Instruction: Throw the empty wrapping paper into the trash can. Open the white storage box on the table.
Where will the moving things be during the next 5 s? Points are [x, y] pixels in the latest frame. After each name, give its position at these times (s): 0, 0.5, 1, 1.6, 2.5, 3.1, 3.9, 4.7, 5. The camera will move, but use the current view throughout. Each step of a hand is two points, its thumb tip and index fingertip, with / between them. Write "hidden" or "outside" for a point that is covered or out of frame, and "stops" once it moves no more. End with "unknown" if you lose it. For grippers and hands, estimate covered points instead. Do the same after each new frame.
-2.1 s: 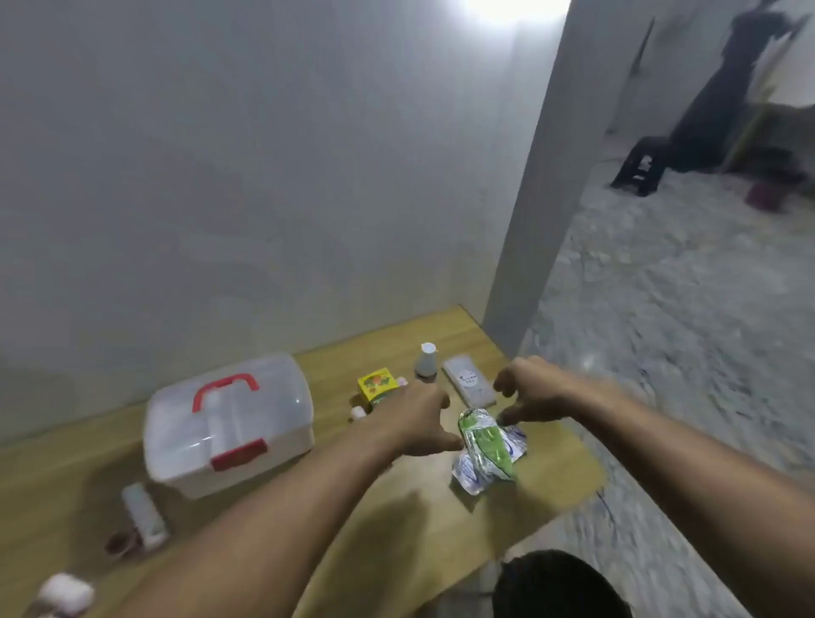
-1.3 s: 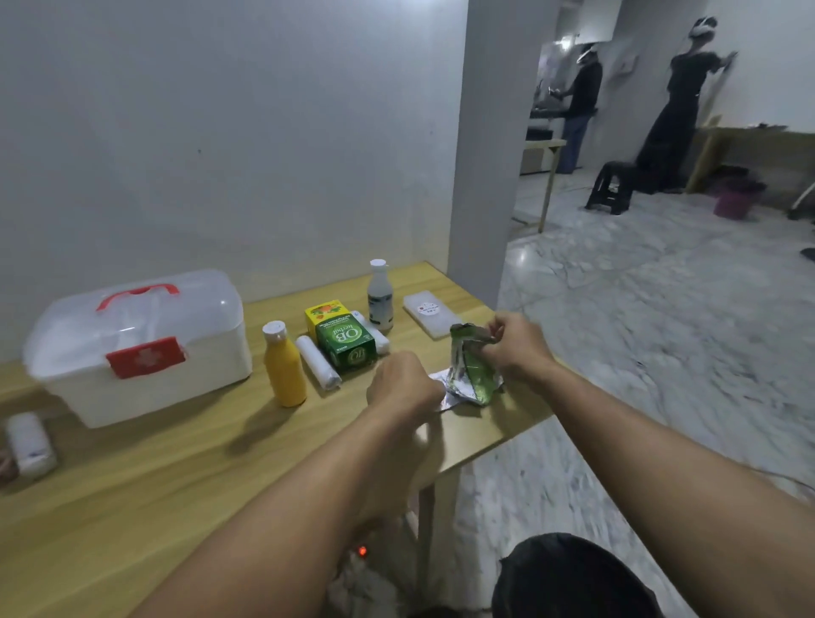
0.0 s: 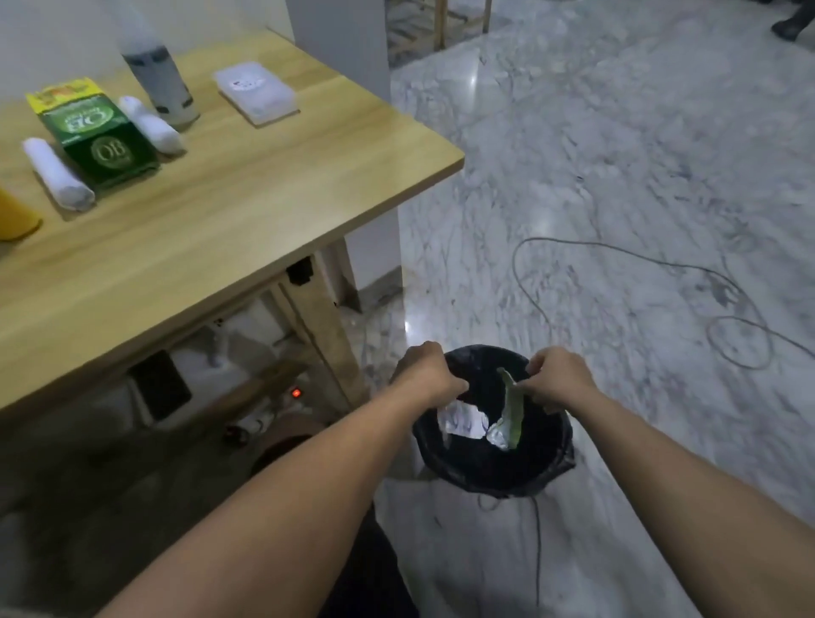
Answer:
green foil wrapper: [508, 413] [456, 468] hidden hidden hidden hidden hidden hidden hidden
left hand: [466, 380]/[442, 361] [453, 312]/[427, 287] [190, 175]/[181, 147] outside outside outside outside outside outside
right hand: [520, 385]/[526, 379] [467, 311]/[475, 294] [209, 146]/[206, 96] outside outside outside outside outside outside

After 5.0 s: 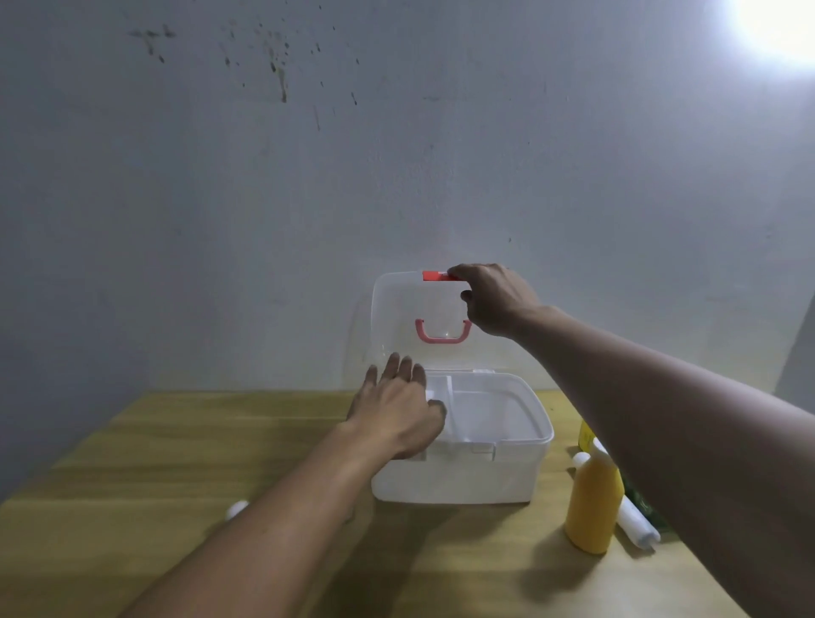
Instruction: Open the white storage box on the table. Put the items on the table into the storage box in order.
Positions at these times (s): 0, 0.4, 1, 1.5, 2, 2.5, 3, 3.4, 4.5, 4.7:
green and yellow carton: [639, 499] [639, 499] [662, 483] [554, 377] [486, 421] [467, 428] stops
flat translucent plastic case: [771, 476] [771, 476] [771, 476] [771, 476] [771, 476] [771, 476] [771, 476] [779, 481] [544, 370] [498, 398]
left hand: [438, 396]/[418, 355] [464, 408]/[436, 372] [452, 402]/[446, 371] [444, 397]/[445, 372] stops
right hand: [466, 291]/[449, 269] [564, 330]/[538, 331] [632, 488]/[655, 464] [569, 383]/[536, 338] [487, 428]/[460, 379] [480, 418]/[476, 412] [631, 411]/[622, 403] [767, 486]/[792, 474] [594, 383]/[583, 360] [533, 401]/[520, 373]

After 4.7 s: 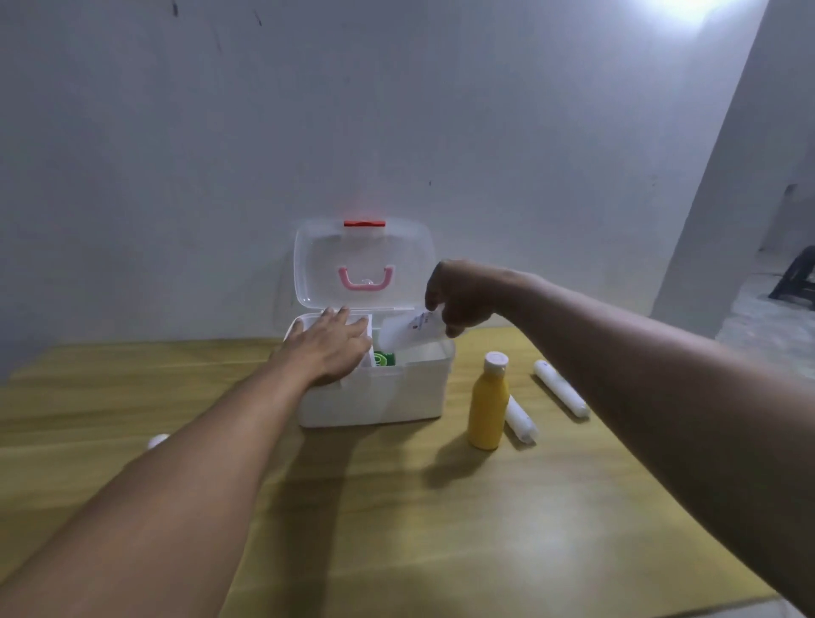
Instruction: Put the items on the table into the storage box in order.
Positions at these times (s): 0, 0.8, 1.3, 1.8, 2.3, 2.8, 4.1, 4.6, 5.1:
flat translucent plastic case: [411, 329] [382, 351] [384, 349] [384, 349] [384, 349] [384, 349] hidden hidden hidden
yellow bottle with white cap: [489, 403] [489, 403] [489, 403] [479, 392] [463, 416] [457, 363] [387, 349] stops
clear bottle with green label: [572, 342] [572, 342] [572, 342] [572, 342] [572, 342] [572, 342] [576, 358] [471, 294] [419, 331]
right hand: [438, 327]/[431, 305] [391, 361]/[395, 333] [456, 313]/[456, 298] [495, 364]/[493, 356] [460, 406]/[456, 377] [440, 372]/[427, 331] [581, 324]/[570, 317] [478, 259]/[480, 234] [418, 300]/[412, 284]

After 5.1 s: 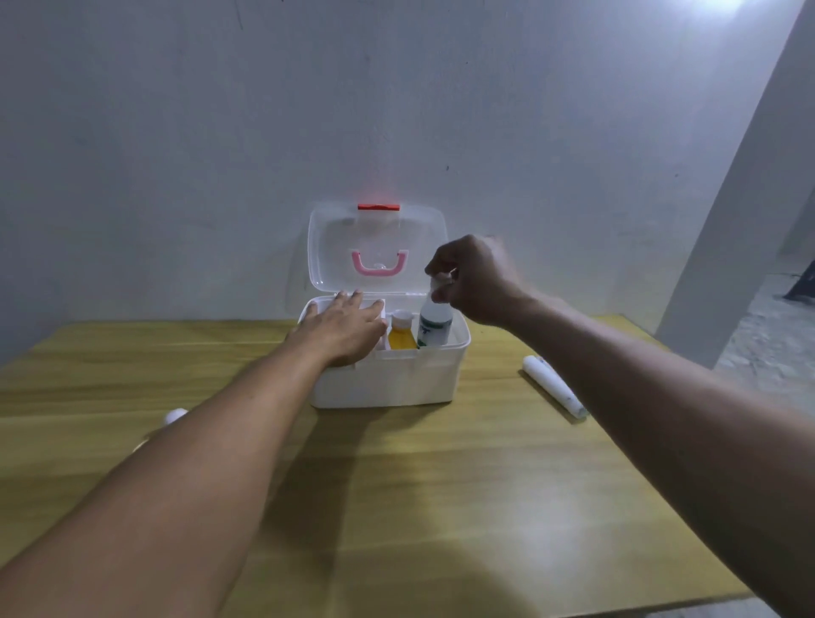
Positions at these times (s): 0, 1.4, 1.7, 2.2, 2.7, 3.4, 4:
pair of long white gauze rolls: [555, 387] [565, 389] [501, 308] [437, 312] [432, 332] hidden hidden
short white gauze roll: [176, 415] [176, 415] [176, 415] [176, 415] [176, 415] [176, 415] [184, 440]
left hand: [379, 315]/[380, 295] [380, 315]/[380, 294] [380, 314]/[380, 294] [379, 314]/[380, 294] [378, 312]/[378, 293] [244, 353]/[257, 333] [228, 430]/[216, 380]
right hand: [435, 285]/[429, 269] [540, 376]/[525, 359] [476, 293]/[493, 258] [414, 317]/[437, 280] [436, 308]/[434, 299] [390, 355]/[403, 302] [388, 358]/[402, 301]

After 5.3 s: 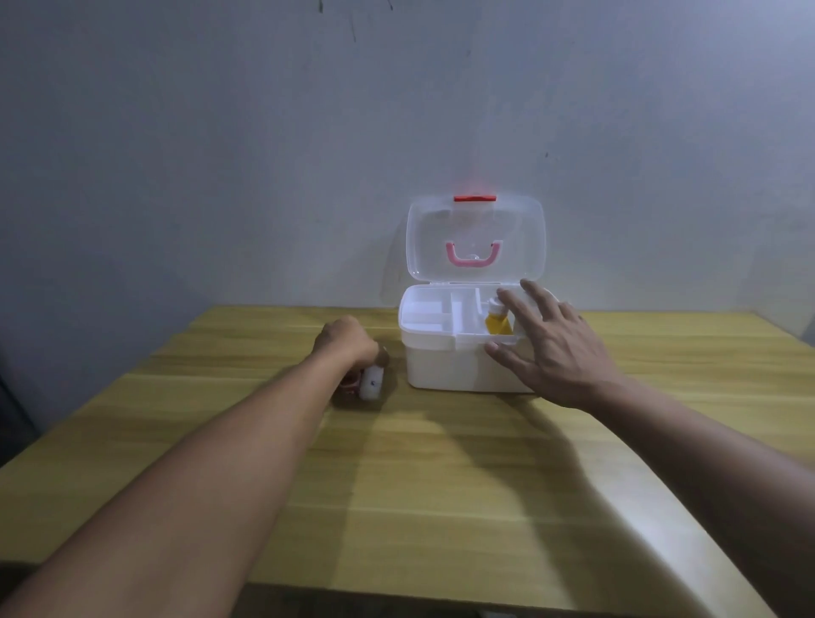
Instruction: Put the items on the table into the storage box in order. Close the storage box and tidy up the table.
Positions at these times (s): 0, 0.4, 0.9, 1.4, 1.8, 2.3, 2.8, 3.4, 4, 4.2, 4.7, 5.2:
medium white bandage roll: [372, 378] [381, 286] [454, 296] [465, 314] stops
red and white tape roll: [349, 382] [349, 382] [330, 388] [314, 393] [304, 396] [315, 386] [412, 298] [442, 318] [443, 319] [443, 319] [443, 319] hidden
red and white tape roll: [286, 416] [286, 416] [286, 416] [286, 416] [286, 416] hidden hidden [421, 318] [420, 321] hidden hidden hidden
left hand: [390, 357]/[362, 356] [394, 267]/[370, 268] [461, 277]/[438, 272] [419, 281]/[428, 292] [336, 388]/[318, 371] [325, 395]/[327, 369] [427, 306]/[426, 288] [414, 321]/[437, 288] [421, 321]/[415, 316] [426, 313]/[435, 302] [438, 298]/[436, 301] [475, 297]/[440, 274]
right hand: [490, 342]/[501, 289] [489, 342]/[502, 290] [490, 339]/[503, 288] [490, 339]/[502, 288] [489, 341]/[501, 290] [489, 341]/[502, 289] [489, 340]/[502, 289] [490, 340]/[502, 290] [490, 340]/[502, 289] [491, 339]/[502, 289] [489, 335]/[503, 283] [503, 231]/[512, 201]

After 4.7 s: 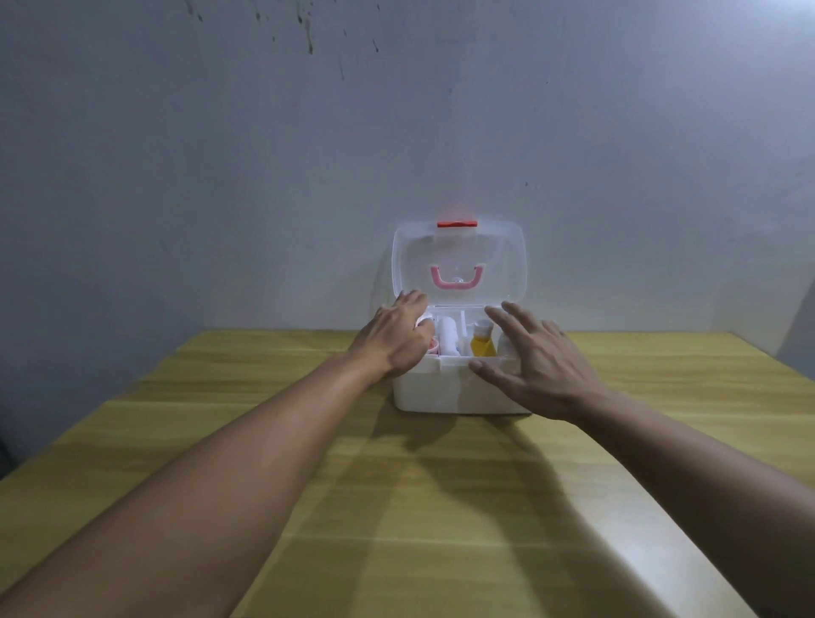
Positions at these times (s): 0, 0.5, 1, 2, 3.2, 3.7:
white storage box with red latch: [458, 339] [458, 339] [469, 351] [467, 354] [464, 329] [462, 318]
left hand: [424, 322]/[423, 325] [460, 320]/[426, 297] [466, 335]/[431, 311] [459, 343]/[433, 311] [432, 349]/[431, 286] [431, 337]/[429, 279]
right hand: [473, 358]/[486, 307] [487, 256]/[494, 228] [469, 232]/[473, 222] [483, 355]/[480, 320] [504, 346]/[487, 292] [500, 334]/[484, 283]

